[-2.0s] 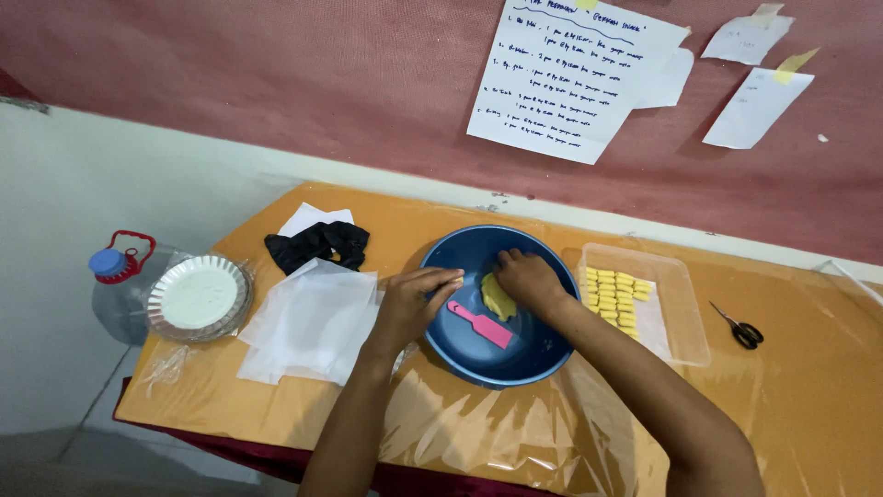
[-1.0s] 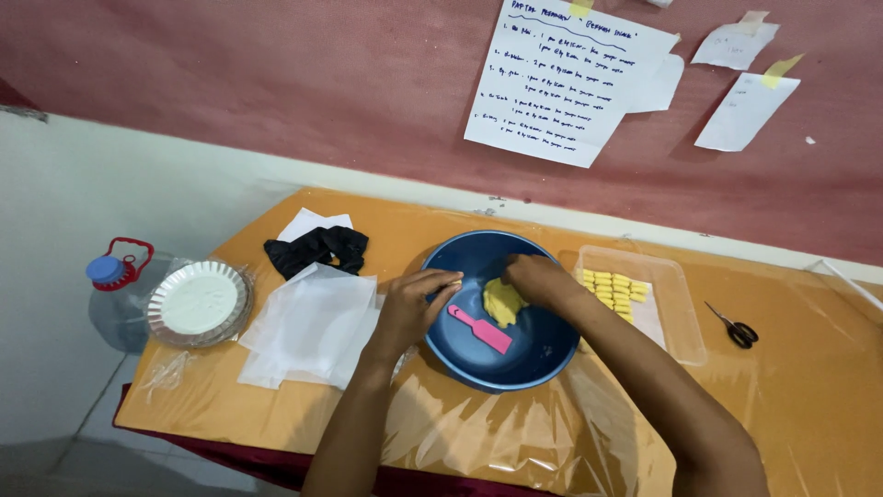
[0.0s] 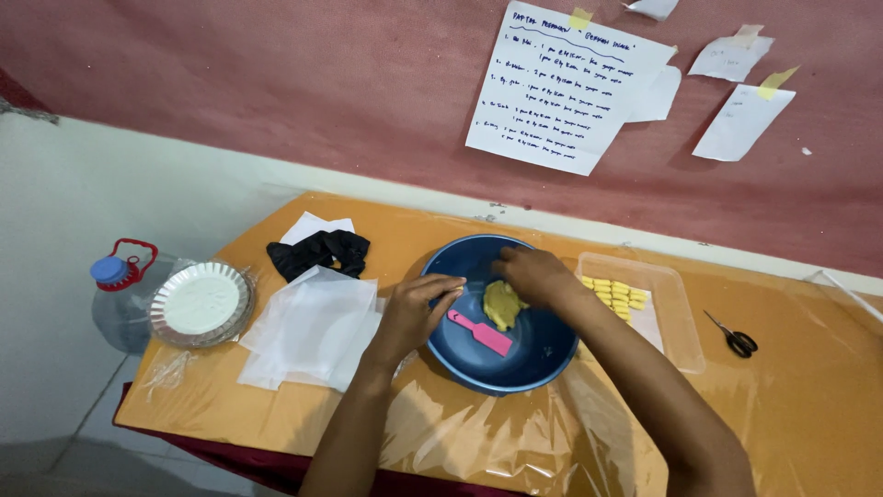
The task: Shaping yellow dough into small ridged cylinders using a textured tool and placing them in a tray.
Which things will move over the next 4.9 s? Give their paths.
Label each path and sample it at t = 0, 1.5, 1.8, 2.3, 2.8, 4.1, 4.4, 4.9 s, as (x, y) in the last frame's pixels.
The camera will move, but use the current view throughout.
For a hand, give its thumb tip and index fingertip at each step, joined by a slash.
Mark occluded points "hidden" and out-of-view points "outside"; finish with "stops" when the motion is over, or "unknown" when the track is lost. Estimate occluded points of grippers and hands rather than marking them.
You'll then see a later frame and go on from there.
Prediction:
pink ridged plastic paddle: (483, 334) (483, 334) (483, 334) (483, 334) (483, 334) (481, 349) (471, 339) (513, 248)
small piece of yellow dough: hidden (509, 240) (513, 236) (514, 237) (484, 266) (548, 239) (564, 237) (560, 245)
left hand: (460, 291)/(469, 284) (511, 245)/(517, 227) (517, 241)/(519, 216) (518, 249)/(517, 215) (460, 206)/(505, 209) (462, 349)/(473, 337) (455, 334)/(460, 328) (492, 265)/(516, 234)
right hand: (517, 281)/(503, 276) (522, 247)/(527, 233) (508, 254)/(521, 225) (517, 245)/(517, 234) (488, 272)/(488, 262) (547, 245)/(548, 231) (560, 243)/(568, 232) (557, 252)/(567, 238)

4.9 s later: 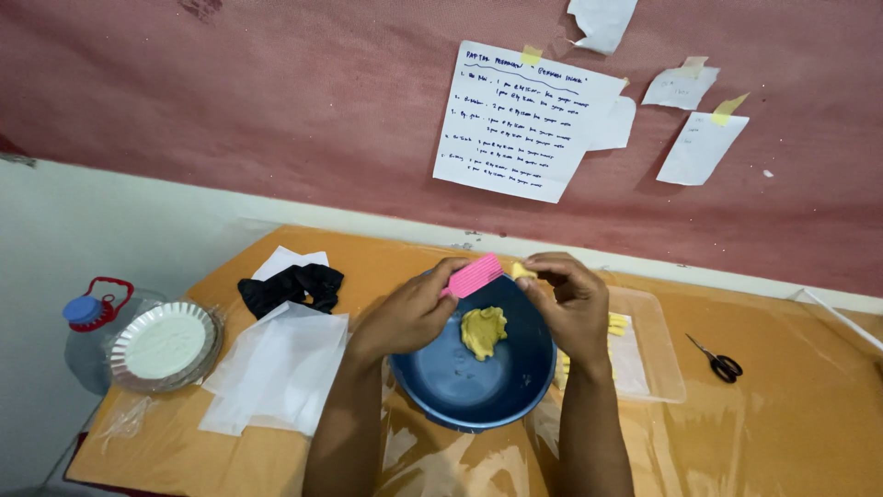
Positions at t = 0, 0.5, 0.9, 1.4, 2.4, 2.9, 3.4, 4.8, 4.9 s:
pink ridged plastic paddle: (470, 277) (470, 268) (459, 270) (461, 275) (464, 294) (432, 249) (476, 273) (512, 280) (512, 281)
small piece of yellow dough: (521, 272) (463, 283) (462, 285) (460, 288) (459, 302) (427, 256) (474, 282) (509, 289) (510, 289)
left hand: (451, 296)/(474, 263) (457, 286)/(472, 278) (462, 283)/(468, 282) (454, 291)/(466, 280) (469, 306)/(475, 304) (436, 259)/(442, 258) (460, 277)/(468, 269) (473, 306)/(483, 303) (473, 305)/(483, 303)
right hand: (519, 279)/(528, 265) (469, 288)/(466, 286) (469, 285)/(461, 291) (466, 294)/(471, 284) (479, 304)/(478, 304) (501, 294)/(509, 288) (483, 287)/(478, 304) (502, 282)/(490, 297) (502, 283)/(489, 301)

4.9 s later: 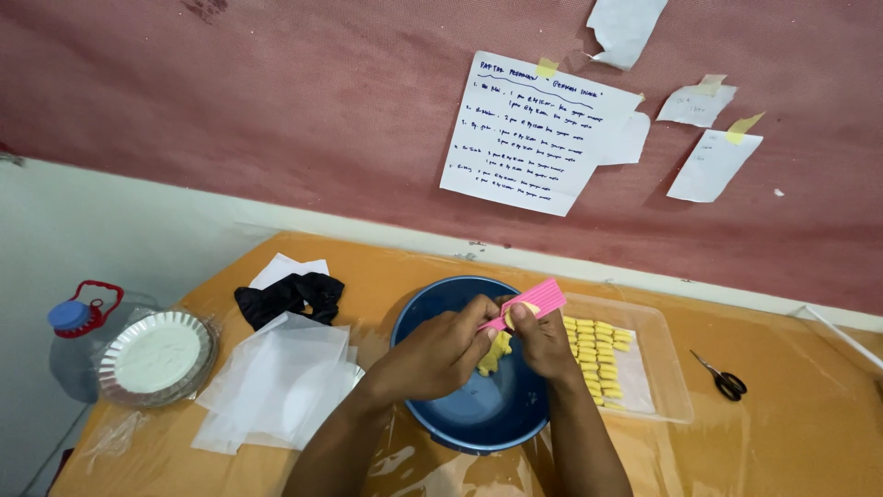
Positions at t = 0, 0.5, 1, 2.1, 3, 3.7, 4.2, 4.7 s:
right hand: (513, 304)/(499, 322) (510, 305)/(507, 329) (497, 310)/(501, 331) (501, 309)/(499, 328) (512, 303)/(513, 324) (516, 305)/(513, 332) stops

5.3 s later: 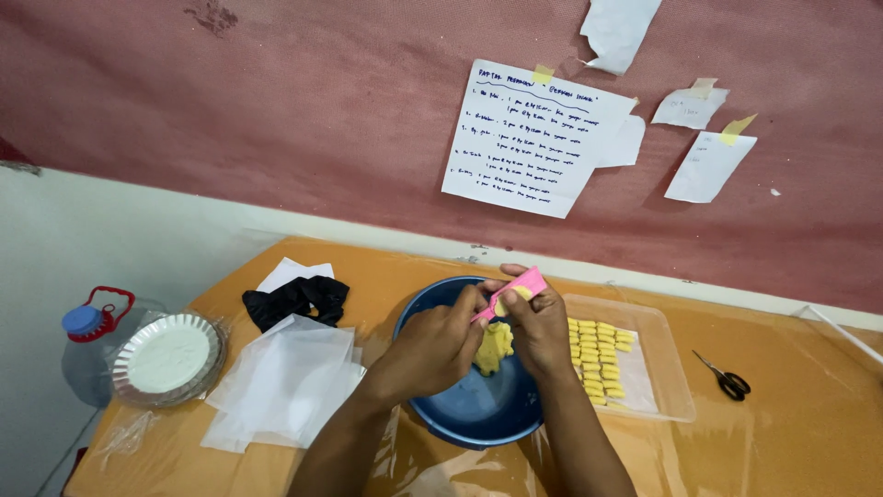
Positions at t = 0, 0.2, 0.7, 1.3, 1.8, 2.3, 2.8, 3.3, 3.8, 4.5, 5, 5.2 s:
pink ridged plastic paddle: (512, 294) (513, 290) (516, 294) (516, 294) (521, 301) (520, 301) (515, 300) (515, 301) (514, 302) (516, 300) (523, 277) (494, 293)
small piece of yellow dough: (513, 297) (513, 294) (516, 298) (518, 298) (521, 305) (520, 304) (516, 303) (515, 304) (515, 304) (519, 302) (529, 268) (496, 285)
left hand: (482, 326)/(482, 316) (483, 329)/(487, 312) (482, 327)/(488, 313) (482, 328)/(489, 313) (480, 329)/(493, 320) (484, 327)/(499, 315) (481, 327)/(495, 315) (478, 327)/(493, 320) (478, 324)/(494, 318) (478, 321)/(492, 319) (487, 302)/(468, 265) (480, 297)/(461, 236)
right hand: (502, 290)/(502, 268) (509, 286)/(509, 271) (514, 289)/(509, 283) (507, 294)/(508, 282) (513, 297)/(509, 285) (518, 292)/(505, 288) (525, 288)/(501, 287) (524, 291)/(512, 285) (527, 288)/(513, 285) (515, 288)/(503, 283) (515, 286)/(509, 269) (489, 307)/(480, 281)

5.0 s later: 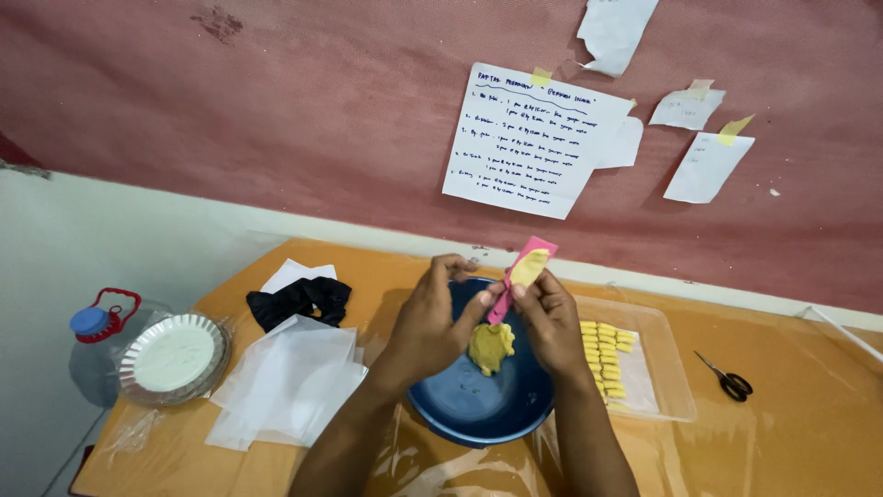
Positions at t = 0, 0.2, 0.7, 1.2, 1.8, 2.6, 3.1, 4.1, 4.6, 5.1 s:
pink ridged plastic paddle: (523, 276) (494, 292) (470, 276) (465, 278) (466, 283) (466, 284) (467, 287) (466, 285) stops
small piece of yellow dough: (528, 268) (495, 284) (468, 272) (462, 274) (463, 281) (464, 280) (464, 284) (463, 282) stops
left hand: (486, 300)/(468, 264) (480, 295)/(461, 235) (468, 281)/(457, 239) (481, 287)/(475, 299) (487, 286)/(492, 269) (486, 289)/(488, 297) (496, 296)/(489, 301) (493, 300)/(489, 267) (488, 297)/(488, 276) (485, 291)/(483, 268)
right hand: (515, 286)/(509, 269) (489, 306)/(480, 281) (492, 309)/(475, 314) (490, 309)/(476, 324) (494, 313)/(479, 327) (491, 312)/(478, 329) (493, 315)/(480, 331) (491, 314)/(476, 322) stops

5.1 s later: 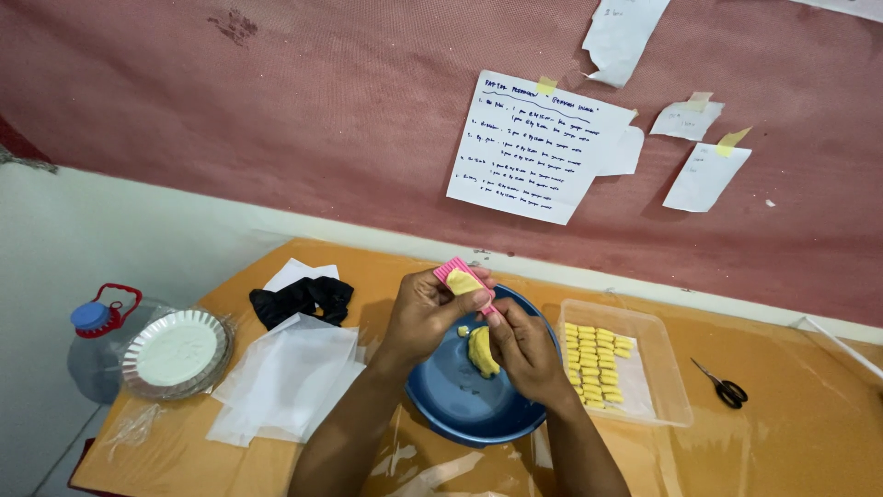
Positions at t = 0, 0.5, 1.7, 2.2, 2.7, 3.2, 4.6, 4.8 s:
left hand: (490, 294)/(488, 272) (493, 292)/(484, 261) (479, 279)/(473, 262) (477, 279)/(463, 256) (477, 283)/(464, 256) (466, 275)/(454, 263) (460, 271)/(450, 275) (450, 269)/(440, 280)

